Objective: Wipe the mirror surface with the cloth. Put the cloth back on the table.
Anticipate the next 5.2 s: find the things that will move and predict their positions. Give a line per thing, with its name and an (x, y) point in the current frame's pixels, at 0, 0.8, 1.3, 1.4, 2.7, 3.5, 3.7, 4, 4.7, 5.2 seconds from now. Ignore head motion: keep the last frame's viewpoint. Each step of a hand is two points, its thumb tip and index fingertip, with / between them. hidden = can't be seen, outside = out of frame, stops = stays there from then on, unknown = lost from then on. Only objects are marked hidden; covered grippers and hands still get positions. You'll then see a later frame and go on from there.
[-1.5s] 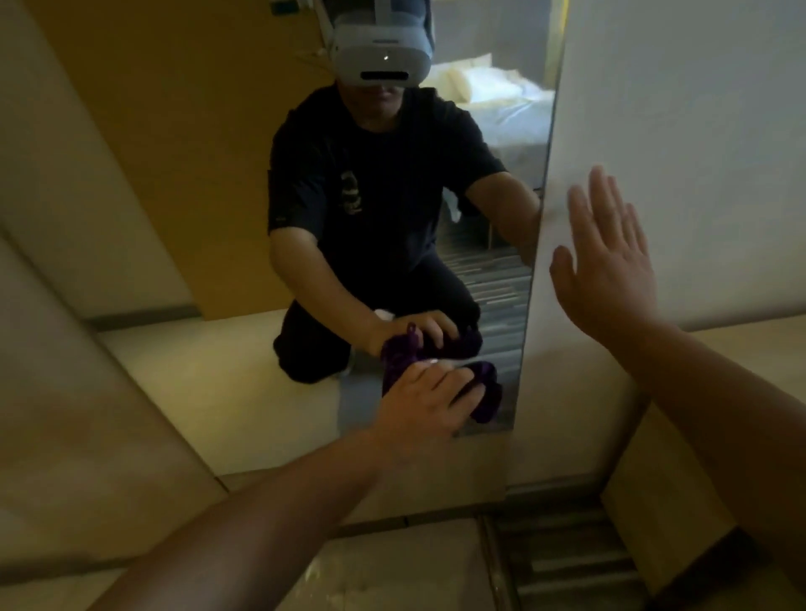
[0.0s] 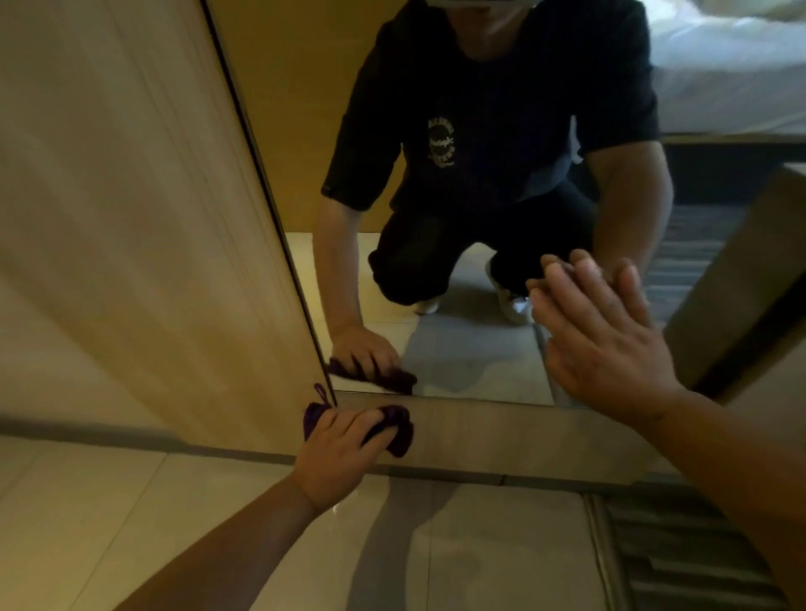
purple cloth: (359, 427) (462, 382) (507, 380) (587, 296) (720, 244) (670, 353) (769, 258) (749, 332) (601, 437) outside
left hand: (366, 433)/(394, 418) (477, 386)/(501, 382) (517, 383)/(544, 370) (607, 302)/(637, 284) (765, 251)/(795, 235) (698, 361)/(719, 349) outside (791, 347)/outside (608, 482)/(628, 464) outside
right hand: (554, 327)/(536, 280) (667, 282)/(697, 221) (689, 290)/(700, 227) (701, 296)/(736, 229) outside outside outside outside outside outside

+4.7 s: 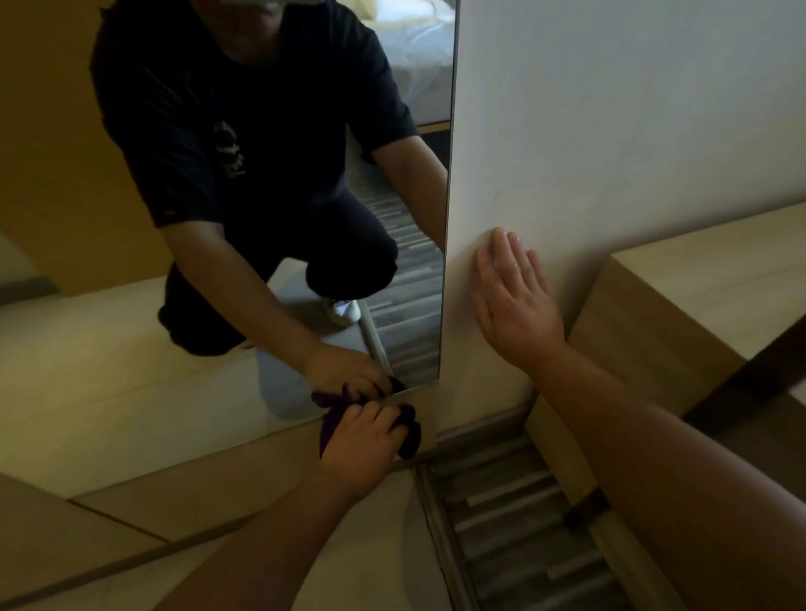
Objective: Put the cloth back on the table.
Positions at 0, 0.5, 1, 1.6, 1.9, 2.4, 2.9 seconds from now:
purple cloth: (370, 428) (313, 380) hidden hidden hidden outside outside
left hand: (382, 466)/(394, 444) (352, 330)/(371, 340) unknown
right hand: (478, 289)/(485, 247) (435, 249)/(439, 185) unknown

